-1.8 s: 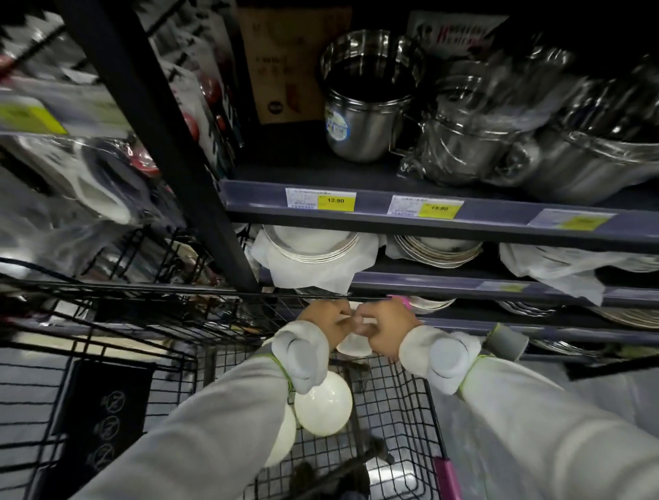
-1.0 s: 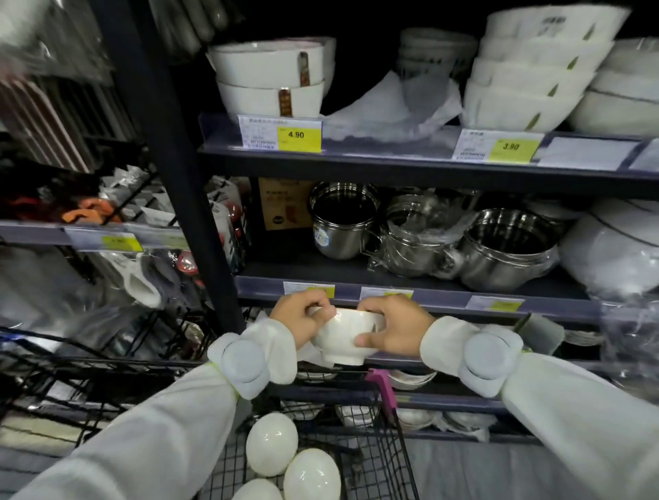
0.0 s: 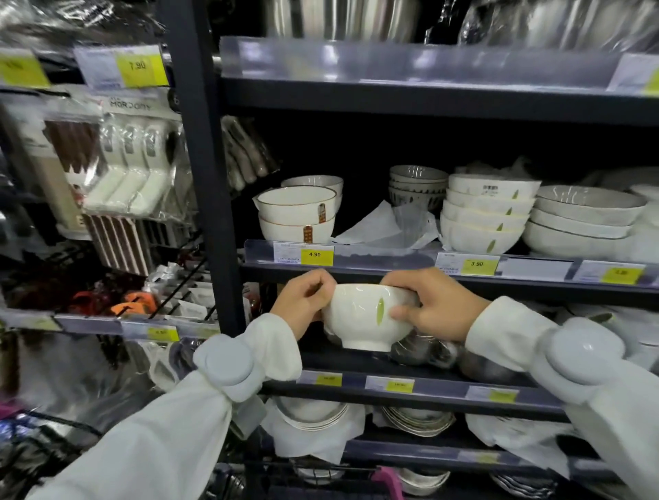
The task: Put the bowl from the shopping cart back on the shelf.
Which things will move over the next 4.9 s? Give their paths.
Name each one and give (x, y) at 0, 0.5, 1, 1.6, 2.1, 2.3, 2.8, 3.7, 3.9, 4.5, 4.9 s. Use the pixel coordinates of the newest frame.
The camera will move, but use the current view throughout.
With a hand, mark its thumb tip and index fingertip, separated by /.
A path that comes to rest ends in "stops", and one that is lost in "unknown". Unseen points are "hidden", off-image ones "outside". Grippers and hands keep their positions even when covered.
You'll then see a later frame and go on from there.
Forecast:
white bowl with green leaf: (368, 316) (381, 250) (382, 195) (387, 219) (387, 226) (387, 226) (385, 229) (385, 229) (385, 229) hidden hidden
left hand: (339, 287)/(337, 301) (335, 217)/(334, 209) (364, 198)/(340, 174) (360, 229)/(353, 187) (361, 234)/(352, 193) (361, 235)/(352, 196) (356, 236)/(353, 192) (298, 353)/(305, 312) (271, 397)/(281, 359) outside/(242, 486) outside
right hand: (386, 311)/(377, 303) (398, 242)/(386, 233) (404, 205)/(393, 193) (404, 230)/(396, 216) (402, 240)/(392, 227) (403, 238)/(392, 230) (404, 223)/(391, 210) (347, 335)/(327, 313) (314, 377)/(294, 358) outside outside

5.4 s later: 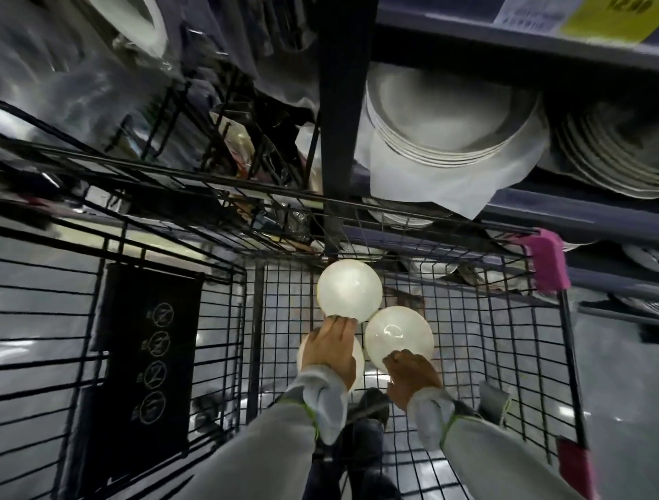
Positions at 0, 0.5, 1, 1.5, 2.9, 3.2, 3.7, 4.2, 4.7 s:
white bowl with green leaf: (398, 336) (399, 338) (402, 332) (402, 365) (551, 319) outside hidden hidden hidden
left hand: (347, 346)/(355, 313) (364, 401)/(365, 361) (368, 406)/(371, 364) (377, 360)/(394, 328) (516, 273)/(523, 277) (597, 163)/(649, 169) unknown
right hand: (392, 378)/(385, 358) (402, 374)/(395, 366) (415, 381)/(402, 367) (410, 367)/(398, 353) (539, 291)/(556, 305) outside/(635, 194) unknown

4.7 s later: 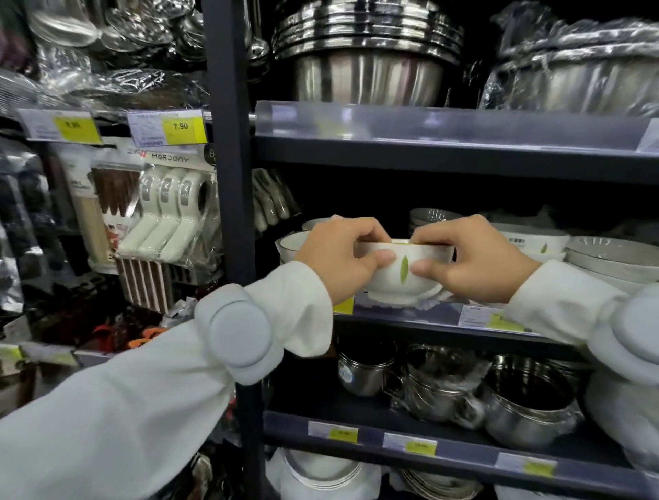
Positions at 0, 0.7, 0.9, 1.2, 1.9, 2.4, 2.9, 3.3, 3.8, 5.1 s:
white bowl with green leaf: (403, 271) (415, 237) (415, 248) (410, 255) stops
left hand: (392, 248)/(393, 244) (406, 270)/(382, 226) (412, 274)/(382, 232) (412, 274)/(372, 232) (410, 276)/(376, 242) (411, 276)/(379, 245) (402, 277)/(386, 238) (351, 335)/(347, 299) (278, 424)/(285, 386) outside
right hand: (408, 263)/(409, 265) (435, 244)/(428, 238) (434, 255)/(427, 250) (429, 267)/(422, 264) (429, 269)/(419, 264) (428, 268)/(419, 266) (432, 281)/(419, 256) (396, 347)/(377, 312) (317, 439)/(296, 404) outside

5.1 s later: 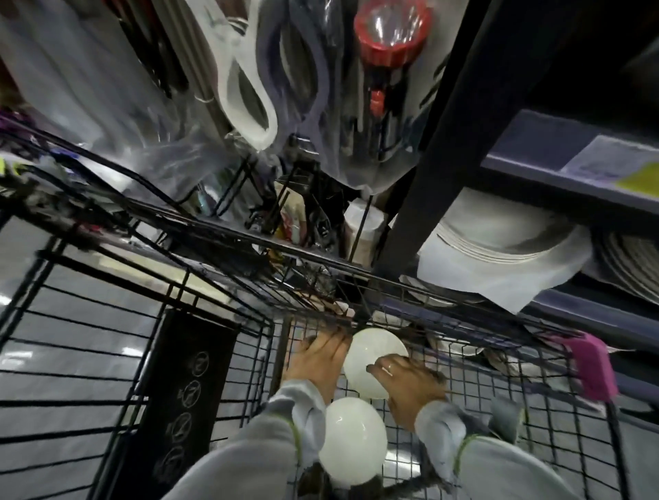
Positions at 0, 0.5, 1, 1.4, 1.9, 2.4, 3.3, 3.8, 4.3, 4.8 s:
white bowl with green leaf: (374, 359) (374, 359) (381, 356) (389, 377) (402, 401) (465, 426) hidden hidden hidden hidden
left hand: (333, 363)/(351, 323) (343, 374)/(355, 342) (339, 376)/(351, 347) (344, 374)/(355, 341) (385, 388)/(394, 353) (462, 415)/(449, 389) unknown
right hand: (384, 393)/(366, 360) (389, 395)/(376, 378) (397, 400)/(381, 388) (404, 398)/(389, 385) (417, 401)/(402, 395) (472, 409)/(465, 422) unknown

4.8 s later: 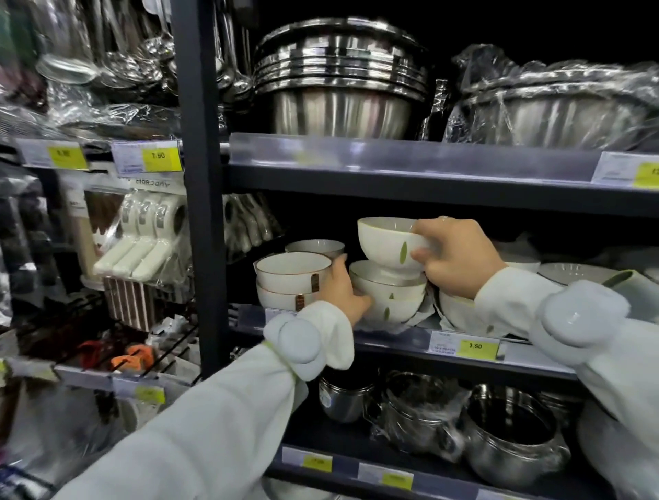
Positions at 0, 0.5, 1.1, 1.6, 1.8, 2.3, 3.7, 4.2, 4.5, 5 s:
white bowl with green leaf: (396, 246) (388, 259) (385, 269) stops
left hand: (370, 297)/(346, 251) (396, 297)/(347, 253) (395, 297)/(347, 253) (395, 297)/(348, 254) (395, 298)/(346, 254) (366, 310)/(335, 259) outside outside outside outside
right hand: (414, 250)/(407, 238) (405, 267)/(397, 261) (403, 282)/(393, 277) (406, 283)/(396, 282) (404, 283)/(396, 282) (388, 300)/(377, 267) outside outside outside outside

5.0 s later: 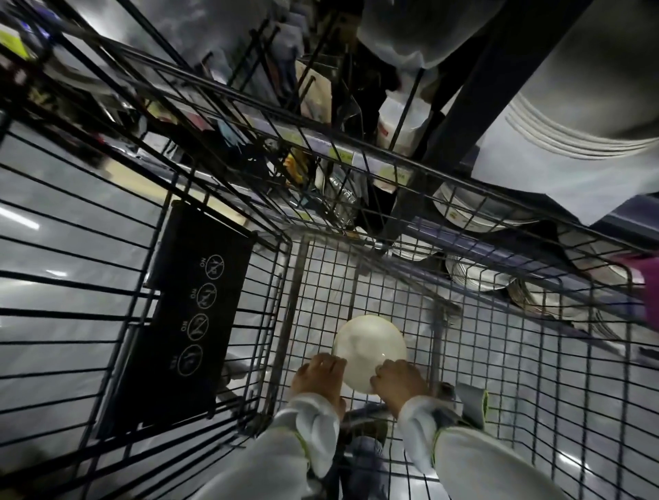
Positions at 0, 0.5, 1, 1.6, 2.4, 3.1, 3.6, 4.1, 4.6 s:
white bowl with green leaf: (370, 353) (369, 337) (375, 362) (428, 386) hidden hidden hidden hidden hidden
left hand: (342, 391)/(344, 354) (341, 385)/(349, 339) (353, 367)/(361, 341) (411, 371)/(408, 334) unknown
right hand: (383, 378)/(381, 372) (386, 374)/(368, 355) (394, 375)/(378, 351) (466, 390)/(446, 376) unknown

